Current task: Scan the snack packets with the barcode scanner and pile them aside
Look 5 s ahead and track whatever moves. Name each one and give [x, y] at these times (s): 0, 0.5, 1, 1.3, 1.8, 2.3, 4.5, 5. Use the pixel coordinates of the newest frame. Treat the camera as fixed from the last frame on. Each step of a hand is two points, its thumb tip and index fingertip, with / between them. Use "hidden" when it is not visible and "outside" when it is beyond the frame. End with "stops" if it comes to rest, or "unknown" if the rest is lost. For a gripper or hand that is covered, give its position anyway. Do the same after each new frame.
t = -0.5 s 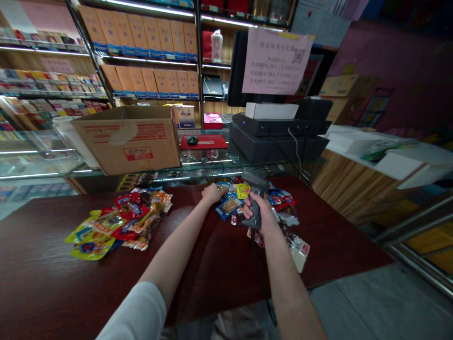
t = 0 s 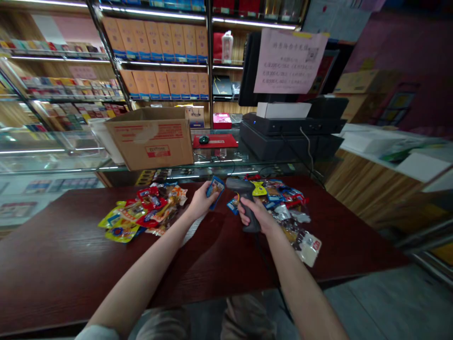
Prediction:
black barcode scanner: [243, 191] [239, 196] [244, 192] [250, 190] [264, 188] [256, 189] [284, 198] [251, 199]
blue snack packet: [214, 190] [204, 195] [178, 188] [158, 198] [160, 197] [160, 197] hidden hidden
blue snack packet: [233, 204] [233, 204] [233, 204] [233, 204] [241, 201] [229, 191] [164, 200] [164, 200]
yellow snack packet: [259, 189] [259, 189] [259, 189] [259, 189] [259, 189] [259, 189] [252, 188] [215, 191]
left hand: [217, 194]/[216, 188] [208, 200]/[208, 194] [184, 188]/[177, 176] [162, 193]/[153, 188] [240, 199]/[234, 195] [230, 192]/[228, 189] [257, 194]/[251, 187] [218, 201]/[218, 189]
right hand: [241, 198]/[237, 199] [235, 204]/[235, 207] [241, 200]/[239, 201] [246, 197]/[247, 200] [257, 192]/[259, 197] [251, 194]/[250, 196] [280, 205]/[278, 205] [245, 206]/[245, 205]

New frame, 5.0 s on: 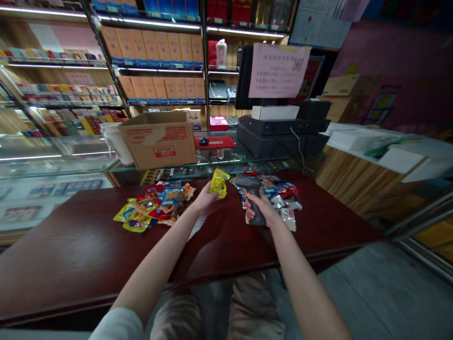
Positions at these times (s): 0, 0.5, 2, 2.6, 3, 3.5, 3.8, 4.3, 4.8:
black barcode scanner: [251, 189] [219, 196] [272, 188] [245, 191] [263, 188] [228, 191] [207, 194] [215, 191] [259, 188]
yellow snack packet: [219, 183] [192, 194] [161, 201] stops
clear packet of brown meat snack: hidden [242, 190] [242, 187] [222, 191] [238, 188] [200, 195] [187, 202] [175, 192] [183, 191]
left hand: [222, 193]/[220, 183] [197, 203]/[199, 191] [243, 193]/[234, 185] [220, 196]/[219, 194] [238, 190]/[238, 189] [198, 200]/[201, 190] [186, 207]/[190, 195] [169, 199]/[166, 189] [210, 191]/[208, 185]
right hand: [246, 194]/[246, 195] [213, 202]/[215, 203] [267, 194]/[266, 195] [240, 195]/[240, 196] [258, 194]/[259, 196] [224, 198]/[222, 198] [202, 202]/[202, 203] [210, 198]/[211, 197] [253, 192]/[257, 195]

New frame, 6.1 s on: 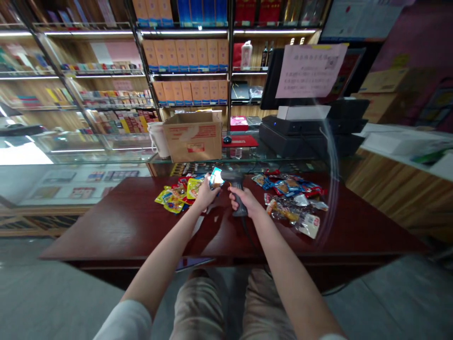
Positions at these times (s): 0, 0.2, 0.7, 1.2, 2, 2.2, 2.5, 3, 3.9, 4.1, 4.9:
black barcode scanner: [236, 182] [233, 183] [269, 183] [311, 189] [306, 191] [285, 189] [264, 186] [255, 187] [253, 192] [253, 192] [258, 189]
blue snack packet: [215, 178] [211, 181] [203, 179] [199, 186] stops
blue snack packet: [260, 180] [260, 180] [260, 180] [260, 180] [247, 181] [243, 184] [236, 187] [228, 186] [229, 193] [229, 192] [185, 213]
left hand: [219, 189]/[215, 179] [214, 188]/[210, 181] [203, 184]/[191, 170] [265, 184]/[255, 182] [250, 187]/[245, 180] [244, 190]/[238, 183] [236, 192]/[232, 185] [225, 187]/[227, 185] [225, 183]/[234, 190] [224, 183]/[235, 191] [210, 179]/[198, 171]
right hand: [229, 188]/[231, 189] [226, 188]/[228, 190] [264, 187]/[262, 188] [306, 193]/[303, 195] [300, 196]/[297, 196] [279, 194]/[278, 197] [259, 192]/[256, 193] [253, 192]/[249, 193] [252, 196]/[247, 198] [251, 197]/[247, 200] [256, 194]/[252, 196]

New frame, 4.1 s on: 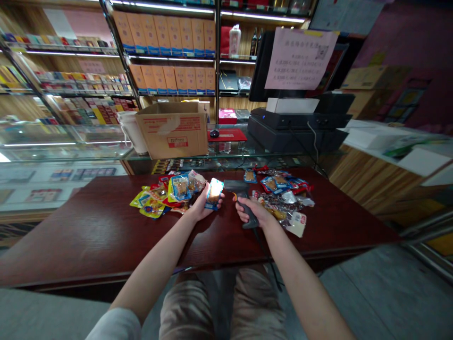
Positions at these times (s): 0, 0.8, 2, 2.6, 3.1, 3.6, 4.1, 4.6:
black barcode scanner: [240, 192] [245, 189] [284, 182] [277, 182] [242, 186] [244, 187] [254, 181] [311, 165]
blue snack packet: [214, 193] [163, 219] stops
blue snack packet: [250, 177] [250, 177] [250, 176] [228, 178] [212, 177] [213, 180] [195, 173] [189, 175]
left hand: [209, 182]/[221, 190] [193, 178]/[179, 169] [254, 180]/[246, 176] [231, 186]/[228, 175] [211, 179]/[208, 172] [211, 177]/[210, 172] [192, 175]/[187, 165] [213, 175]/[209, 169]
right hand: [238, 198]/[234, 200] [243, 194]/[239, 195] [280, 185]/[281, 190] [273, 187]/[270, 189] [241, 192]/[237, 194] [242, 194]/[239, 195] [253, 187]/[248, 188] [306, 167]/[300, 169]

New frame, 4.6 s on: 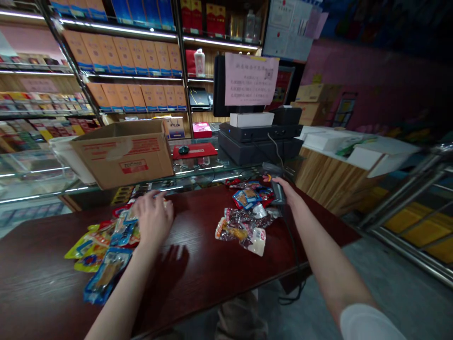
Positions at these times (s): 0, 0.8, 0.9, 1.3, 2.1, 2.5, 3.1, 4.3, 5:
black barcode scanner: [275, 176] [264, 186] [261, 187] [254, 190] [206, 197] [212, 195] [211, 196] [205, 202] [202, 207]
blue snack packet: [146, 205] [136, 211] stops
red snack packet: [235, 183] [237, 183] [234, 185] [221, 190] [167, 202] [172, 207] [166, 208] [163, 204] [164, 202]
left hand: [172, 202]/[170, 195] [239, 187]/[236, 185] [236, 189]/[234, 187] [221, 196]/[222, 190] [162, 202]/[161, 199] [168, 204]/[169, 202] [154, 201]/[170, 203] [167, 205]/[150, 192] [165, 205]/[155, 190]
right hand: [270, 179]/[266, 180] [260, 186]/[259, 190] [257, 188]/[256, 192] [252, 190]/[249, 194] [205, 202]/[202, 202] [210, 203]/[207, 203] [209, 203]/[207, 204] [203, 212]/[202, 211] [199, 217]/[198, 215]

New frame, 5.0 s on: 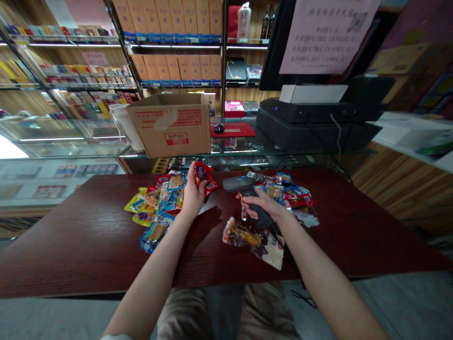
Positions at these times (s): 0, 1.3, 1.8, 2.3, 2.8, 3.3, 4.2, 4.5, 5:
black barcode scanner: [246, 190] [249, 185] [270, 176] [277, 174] [295, 171] [296, 174] [259, 180] [248, 185] [248, 186]
red snack packet: [205, 178] [199, 174] [166, 176] [172, 176] [164, 180] stops
clear packet of dark snack: hidden hidden [257, 177] [257, 177] [257, 177] [258, 176] [219, 190] stops
left hand: [207, 181]/[197, 165] [197, 179]/[193, 161] [172, 175]/[163, 171] [170, 175]/[170, 174] [245, 180]/[241, 174] [252, 181]/[251, 177] [213, 175]/[213, 176] [211, 178]/[211, 179] [212, 179]/[212, 180]
right hand: [242, 199]/[239, 197] [245, 195]/[243, 194] [266, 180]/[263, 179] [270, 178]/[267, 178] [287, 175]/[285, 176] [286, 175]/[288, 178] [255, 188]/[251, 187] [244, 194]/[240, 193] [243, 195]/[242, 196]

